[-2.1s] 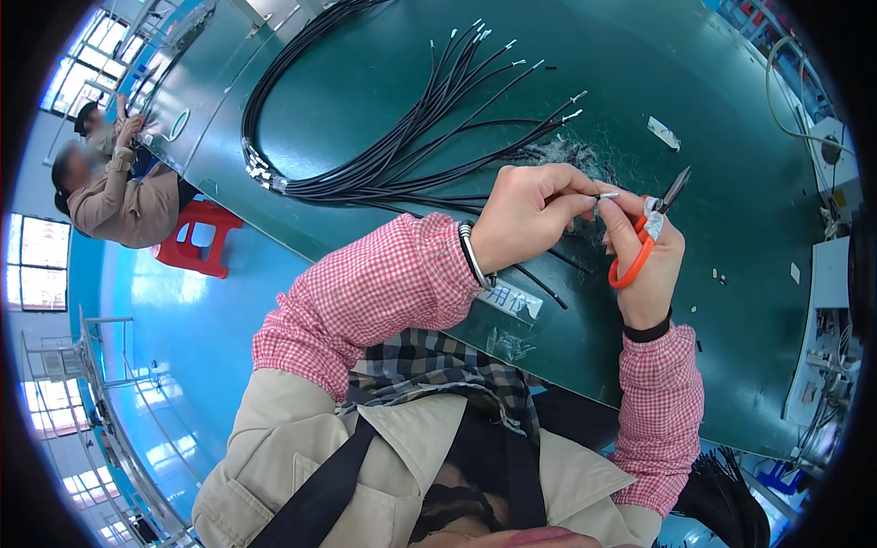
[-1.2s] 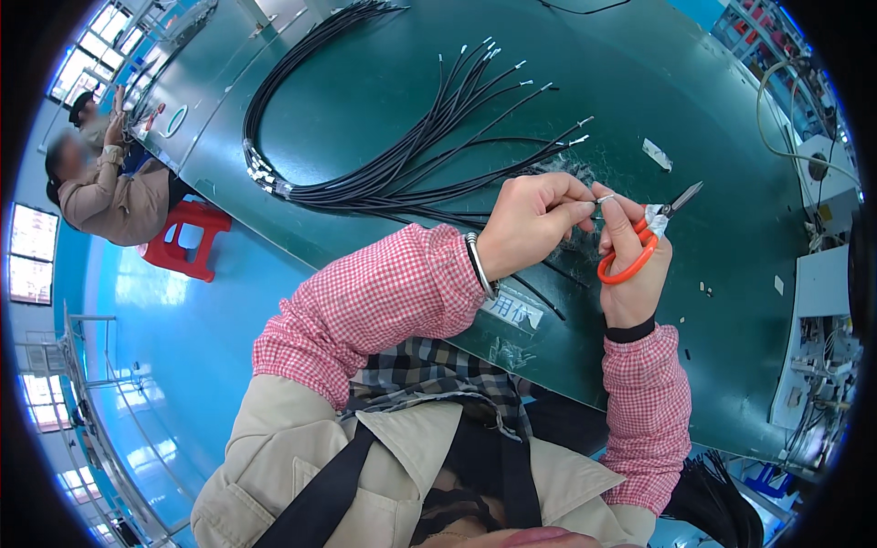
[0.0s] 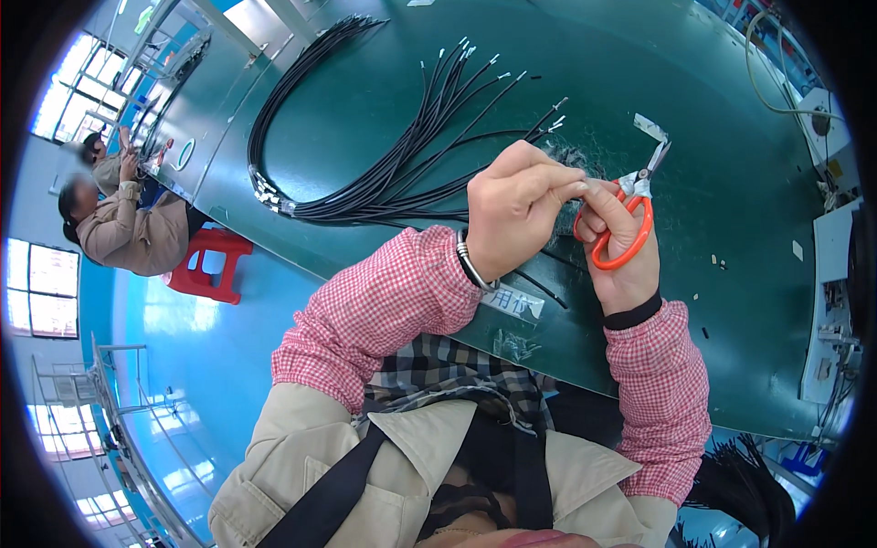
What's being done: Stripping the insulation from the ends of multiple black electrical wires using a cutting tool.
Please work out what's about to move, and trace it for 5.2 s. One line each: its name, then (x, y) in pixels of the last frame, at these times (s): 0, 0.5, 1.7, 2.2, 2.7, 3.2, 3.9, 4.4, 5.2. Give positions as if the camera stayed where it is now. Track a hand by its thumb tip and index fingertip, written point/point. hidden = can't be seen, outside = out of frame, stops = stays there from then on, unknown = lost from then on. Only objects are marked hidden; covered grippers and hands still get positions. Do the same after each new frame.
orange-handled scissors: (632, 203) (637, 202) (601, 223) (583, 224) (587, 222) (579, 224) (598, 222) (683, 209) (656, 217)
black wire: (575, 185) (564, 183) (544, 152) (551, 167) (543, 154) (546, 165) (546, 158) (556, 284) (556, 284)
black wire: (562, 260) (562, 260) hidden hidden hidden hidden hidden (569, 258) (590, 206)
left hand: (571, 185)/(576, 181) (557, 186)/(562, 183) (544, 167)/(554, 159) (546, 180)/(559, 165) (543, 173)/(551, 156) (546, 178)/(555, 163) (544, 169)/(554, 154) (539, 243)/(552, 238) (564, 213)/(573, 205)
right hand: (595, 186)/(587, 183) (593, 186)/(585, 175) (578, 201)/(549, 252) (559, 205)/(541, 269) (564, 199)/(542, 268) (551, 205)/(541, 273) (572, 197)/(558, 256) (663, 183)/(644, 204) (627, 195)/(610, 207)

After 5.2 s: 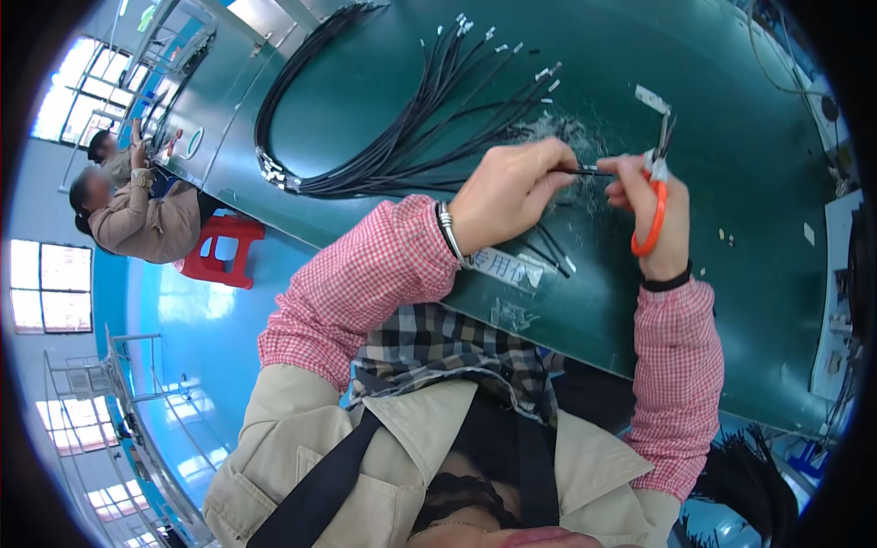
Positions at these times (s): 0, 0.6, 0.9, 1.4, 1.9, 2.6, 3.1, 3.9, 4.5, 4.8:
orange-handled scissors: (656, 185) (615, 207) (613, 210) (610, 213) (635, 203) (654, 194) (748, 182) (617, 202) (612, 203) (656, 202)
black wire: (586, 171) (555, 132) (561, 143) (563, 147) (568, 149) (566, 171) (548, 167) stops
left hand: (561, 180)/(570, 172) (556, 156)/(567, 140) (562, 163)/(572, 149) (562, 168)/(575, 158) (560, 169)/(573, 161) (574, 180)/(579, 199) (546, 172)/(555, 188) (554, 151)/(568, 135) (559, 161)/(573, 147) (553, 157)/(564, 139)
right hand: (625, 162)/(610, 176) (579, 199)/(583, 228) (575, 202)/(582, 231) (573, 204)/(582, 232) (589, 188)/(589, 206) (606, 171)/(597, 169) (644, 154)/(630, 160) (578, 188)/(586, 227) (575, 187)/(587, 233) (610, 195)/(615, 230)

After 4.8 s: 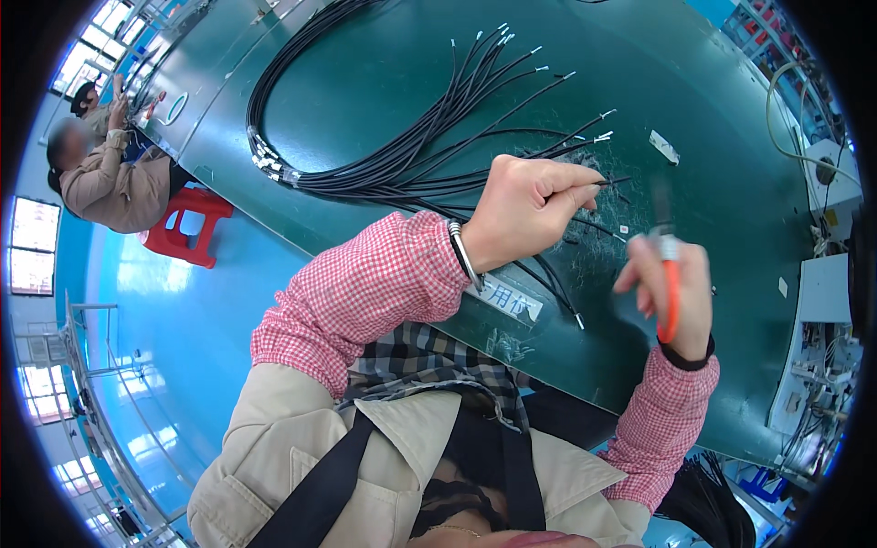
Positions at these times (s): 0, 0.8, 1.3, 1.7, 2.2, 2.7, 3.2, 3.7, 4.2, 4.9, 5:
orange-handled scissors: (667, 260) (677, 256) (662, 228) (667, 229) (662, 224) (668, 227) (672, 231) (662, 242) (662, 222) (609, 248) (610, 248)
black wire: (603, 182) (586, 216) (609, 194) (609, 193) (615, 200) (624, 201) (608, 199) (600, 208) (597, 203) (585, 167) (585, 173)
left hand: (580, 199)/(594, 185) (563, 191)/(568, 194) (595, 202)/(602, 190) (594, 204)/(599, 197) (602, 205)/(606, 185) (618, 211)/(628, 197) (593, 190)/(600, 188) (590, 220)/(596, 210) (595, 217)/(600, 211) (579, 181)/(590, 175) (578, 188)/(590, 178)
right hand: (629, 247)/(624, 277) (671, 234)/(667, 222) (628, 206)/(623, 189) (628, 201)/(620, 187) (642, 202)/(630, 193) (631, 207)/(616, 200) (635, 207)/(621, 194) (623, 209)/(615, 188) (625, 209)/(611, 198) (583, 227)/(550, 284) (585, 225)/(550, 285)

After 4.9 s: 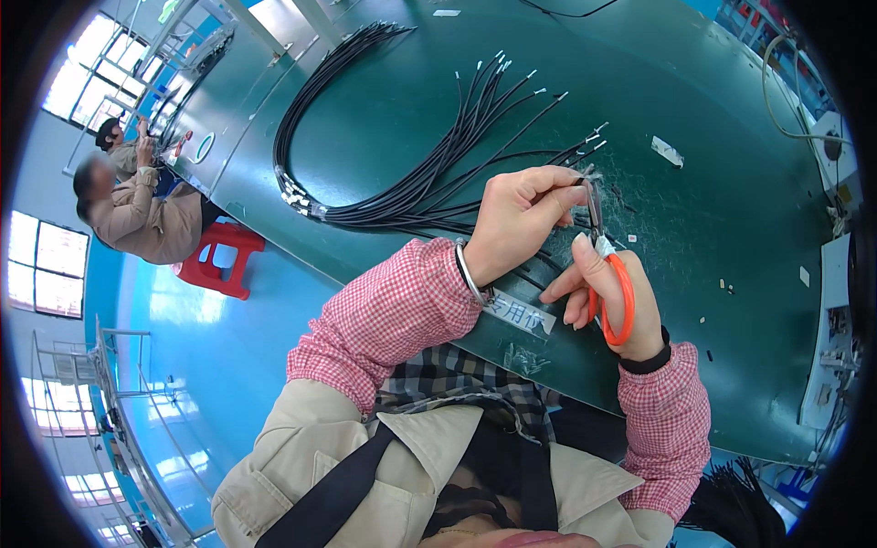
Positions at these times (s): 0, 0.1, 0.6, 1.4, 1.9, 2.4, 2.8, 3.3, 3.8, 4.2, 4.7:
orange-handled scissors: (606, 256) (607, 256) (606, 256) (605, 258) (602, 256) (603, 257) (658, 259) (714, 234) (711, 233) (675, 268) (674, 243)
black wire: hidden hidden hidden hidden hidden hidden (572, 309) (572, 309) (581, 310) (603, 231) (610, 231)
left hand: (574, 197)/(584, 190) (574, 204)/(585, 192) (574, 210)/(584, 195) (570, 205)/(586, 193) (564, 207)/(580, 194) (565, 201)/(580, 188) (572, 199)/(585, 190) (539, 287)/(558, 275) (568, 300)/(579, 293) (586, 245)/(597, 236) (589, 242)/(598, 234)
right hand: (577, 239)/(555, 297) (578, 237)/(555, 298) (583, 237)/(558, 302) (584, 240)/(554, 299) (576, 243)/(561, 307) (578, 241)/(561, 305) (633, 219)/(612, 263) (705, 203)/(685, 222) (700, 201)/(680, 220) (638, 241)/(633, 231) (615, 237)/(615, 224)

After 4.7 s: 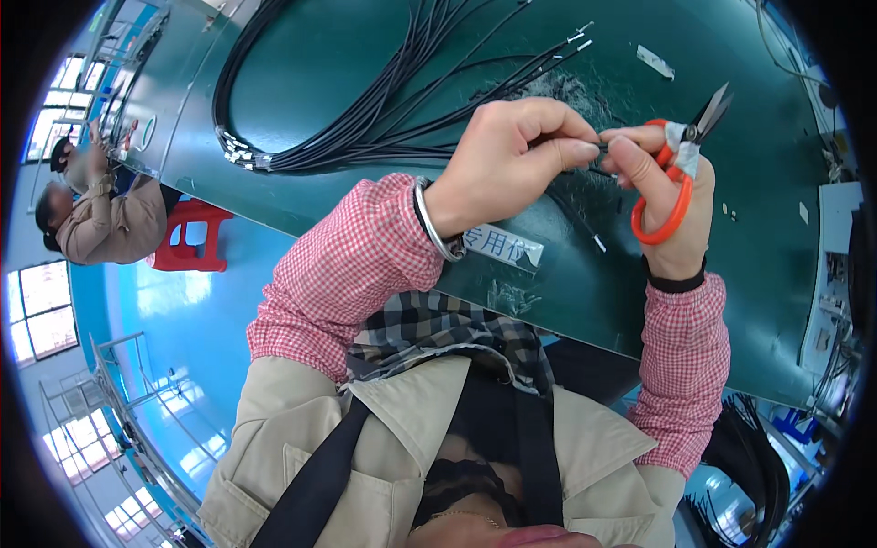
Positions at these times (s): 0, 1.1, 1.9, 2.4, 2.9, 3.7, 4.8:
orange-handled scissors: (680, 162) (667, 147) (657, 136) (646, 142) (645, 147) (646, 154) (585, 180)
black wire: (600, 145) (584, 117) (577, 110) (575, 113) (574, 120) (560, 132) (550, 99)
left hand: (577, 158)/(586, 148) (565, 135)/(573, 120) (572, 102)/(580, 82) (564, 114)/(570, 108) (566, 115)/(566, 115) (557, 137)/(562, 131) (545, 115)/(555, 102)
right hand: (608, 152)/(606, 137) (604, 129)/(596, 112) (606, 114)/(591, 113) (597, 118)/(577, 114) (586, 128)/(570, 122) (586, 124)/(579, 108) (552, 162)/(522, 234)

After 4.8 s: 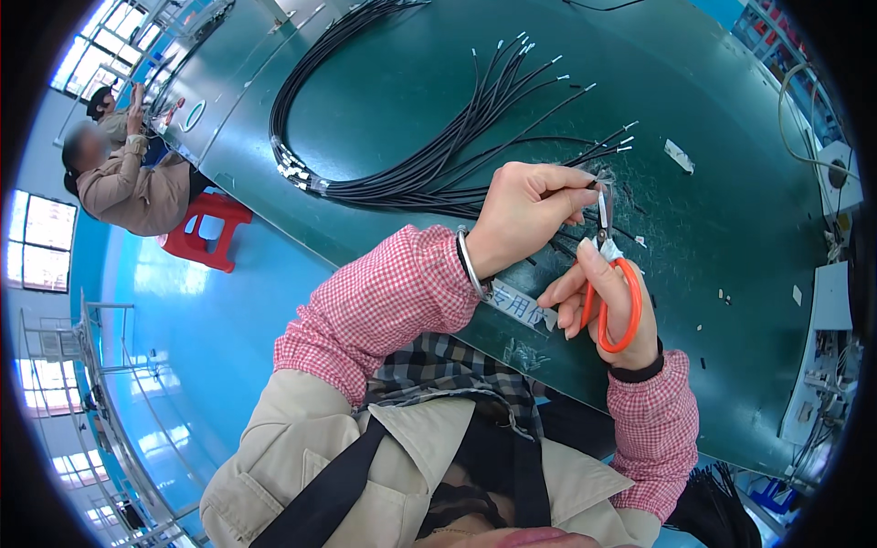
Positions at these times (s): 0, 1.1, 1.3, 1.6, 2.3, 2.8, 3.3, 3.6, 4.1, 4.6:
orange-handled scissors: (610, 260) (603, 263) (605, 262) (607, 261) (732, 272) (708, 280) (668, 273) (670, 260) (672, 250) (629, 266)
black wire: (591, 186) (587, 188) (590, 193) (590, 195) (591, 252) (591, 233) (569, 216) (577, 225) (575, 222) (562, 192)
black wire: hidden hidden hidden hidden hidden (615, 242) (613, 217) (615, 235) (618, 230) (602, 192)
left hand: (584, 200)/(594, 189) (574, 202)/(593, 187) (576, 204)/(596, 191) (572, 207)/(593, 194) (593, 259)/(607, 254) (596, 245)/(611, 246) (604, 229)/(614, 223) (605, 242)/(615, 238) (605, 240)/(618, 235) (595, 206)/(605, 196)

